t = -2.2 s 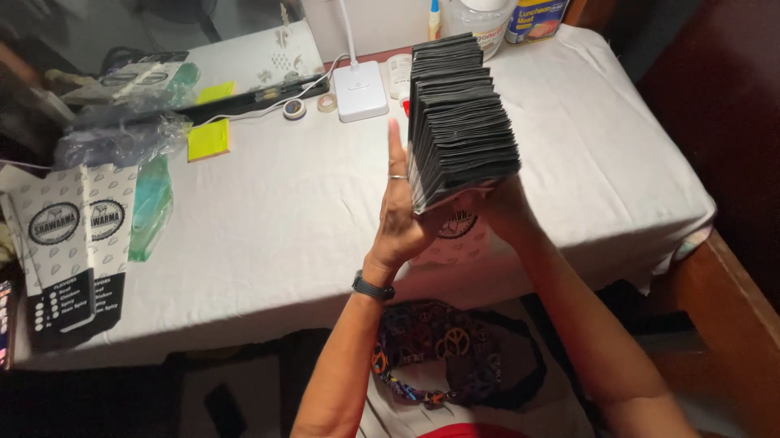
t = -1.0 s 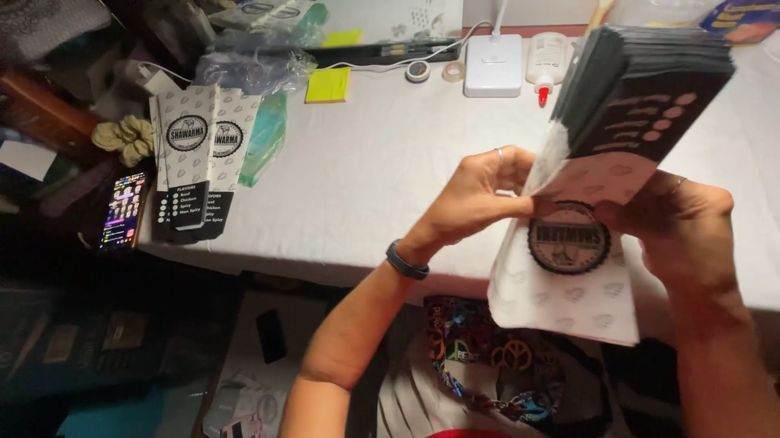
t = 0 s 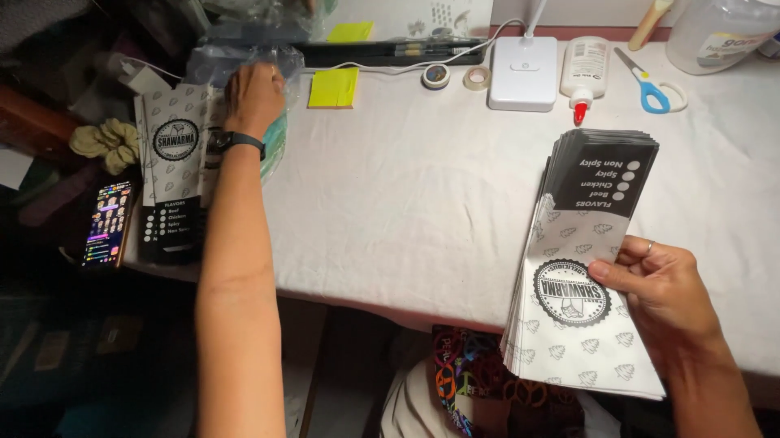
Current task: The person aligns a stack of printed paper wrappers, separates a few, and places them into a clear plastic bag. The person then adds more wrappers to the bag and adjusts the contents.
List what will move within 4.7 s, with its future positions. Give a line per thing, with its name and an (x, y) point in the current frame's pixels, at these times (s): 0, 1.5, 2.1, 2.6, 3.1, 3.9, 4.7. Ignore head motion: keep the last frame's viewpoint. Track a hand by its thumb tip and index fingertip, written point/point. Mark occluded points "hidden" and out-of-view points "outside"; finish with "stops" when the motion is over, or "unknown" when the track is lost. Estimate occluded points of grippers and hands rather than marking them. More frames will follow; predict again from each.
stack of printed shawarma wrappers: (583, 262) (582, 264) (579, 262) (583, 265) (749, 281) (766, 300) (762, 311)
clear plastic bag: hidden hidden hidden (272, 48) (505, 102) (447, 184) (414, 212)
left hand: (267, 85)/(280, 89) (262, 59)/(267, 69) (278, 77)/(270, 70) outside (507, 32)/(535, 44) (415, 182)/(361, 123) (509, 226)/(515, 218)
right hand: (589, 269)/(582, 239) (590, 274)/(580, 244) (585, 274)/(578, 245) (588, 272)/(580, 247) (718, 281)/(680, 214) (757, 297)/(742, 277) (748, 303)/(735, 280)

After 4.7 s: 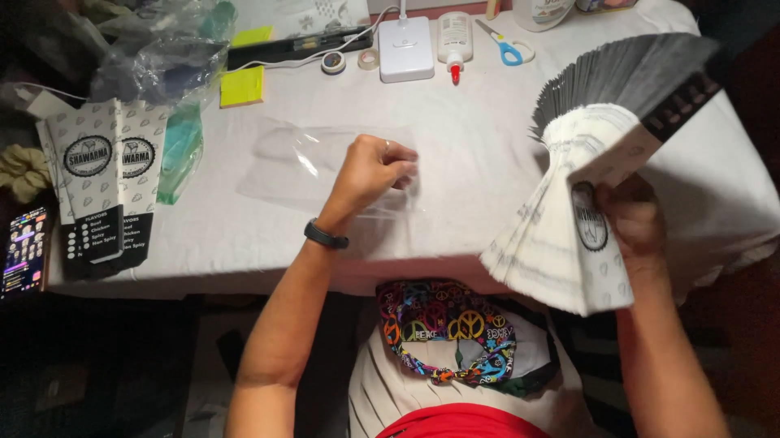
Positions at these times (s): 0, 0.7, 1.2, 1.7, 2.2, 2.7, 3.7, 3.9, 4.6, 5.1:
stack of printed shawarma wrappers: (587, 176) (522, 220) (560, 225) (603, 222) (570, 237) (564, 237) (517, 325) (517, 325) (613, 282) (600, 245)
clear plastic bag: (329, 170) (397, 187) (451, 196) (449, 174) (476, 185) (477, 182) (503, 204) (518, 204) (492, 151) (486, 146)
left hand: (412, 167)/(417, 161) (502, 211)/(486, 204) (432, 196)/(446, 195) (480, 223)/(478, 196) (532, 239)/(521, 223) (526, 240)/(517, 228) (488, 293)/(488, 293) (484, 306)/(484, 305) (424, 178)/(470, 174) (479, 215)/(542, 137)
right hand: (598, 187)/(589, 174) (520, 235)/(522, 228) (554, 240)/(549, 229) (600, 233)/(601, 215) (552, 244)/(561, 234) (553, 247)/(558, 223) (544, 330)/(527, 267) (510, 387)/(534, 300) (649, 293)/(630, 255) (606, 259)/(614, 225)

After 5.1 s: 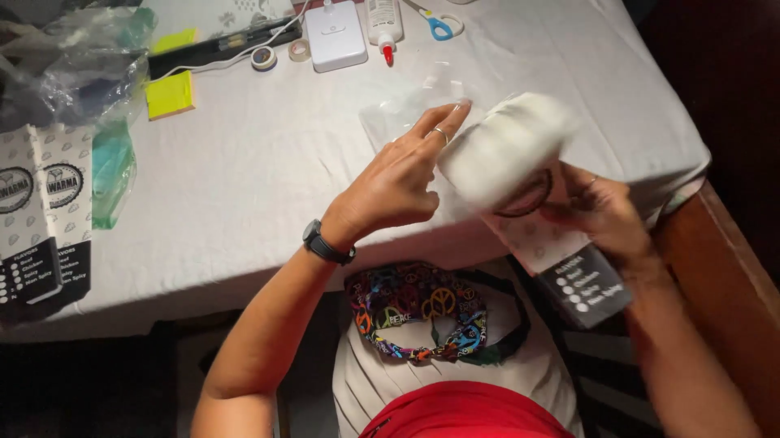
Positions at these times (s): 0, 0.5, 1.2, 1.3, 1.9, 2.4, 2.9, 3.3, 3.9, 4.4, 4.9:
stack of printed shawarma wrappers: (536, 201) (501, 213) (517, 230) (519, 228) (556, 215) (501, 236) (492, 244) (490, 240) (497, 242) (470, 226) (418, 202)
clear plastic bag: (414, 119) (405, 135) (437, 136) (424, 133) (413, 157) (382, 157) (378, 162) (401, 134) (452, 166) (440, 155) (403, 134)
left hand: (420, 190)/(466, 103) (414, 202)/(456, 104) (438, 182)/(491, 170) (423, 179)/(479, 160) (399, 194)/(429, 130) (396, 201)/(413, 154) (383, 195)/(406, 150) (402, 222)/(453, 154) (483, 258)/(518, 245) (453, 151)/(375, 133) (467, 241)/(432, 216)
right hand: (551, 215)/(554, 180) (520, 231)/(499, 197) (514, 224)/(497, 177) (516, 224)/(501, 177) (555, 224)/(532, 199) (506, 228)/(489, 181) (511, 236)/(486, 182) (518, 235)/(469, 197) (504, 235)/(493, 193) (476, 222)/(481, 171) (436, 188)/(448, 133)

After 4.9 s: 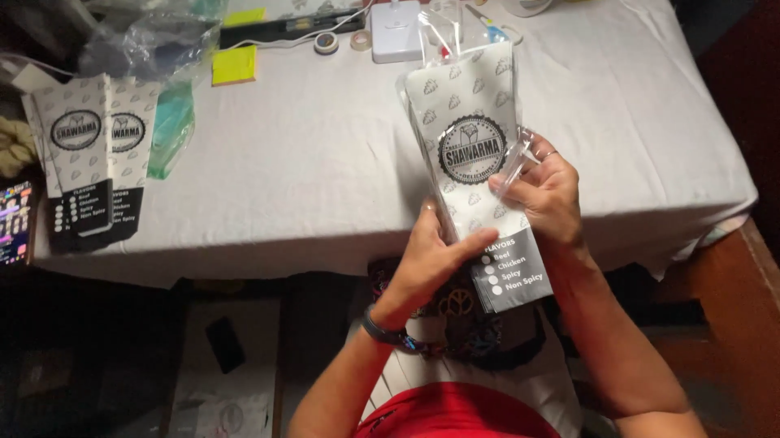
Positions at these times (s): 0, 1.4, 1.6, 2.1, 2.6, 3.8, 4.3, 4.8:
stack of printed shawarma wrappers: (481, 180) (445, 177) (427, 173) (478, 140) (456, 94) (417, 70) (449, 80) (473, 87)
clear plastic bag: (466, 122) (422, 177) (415, 173) (460, 140) (449, 94) (407, 77) (438, 81) (461, 84)
left hand: (516, 229)/(479, 205) (441, 161)/(447, 159) (486, 196)/(500, 148) (513, 123)/(511, 57) (422, 33)/outside outside unknown
right hand: (488, 178)/(507, 128) (518, 192)/(511, 161) (508, 189)/(509, 167) (546, 125)/(591, 28) (454, 69)/(475, 10) (413, 36)/outside unknown

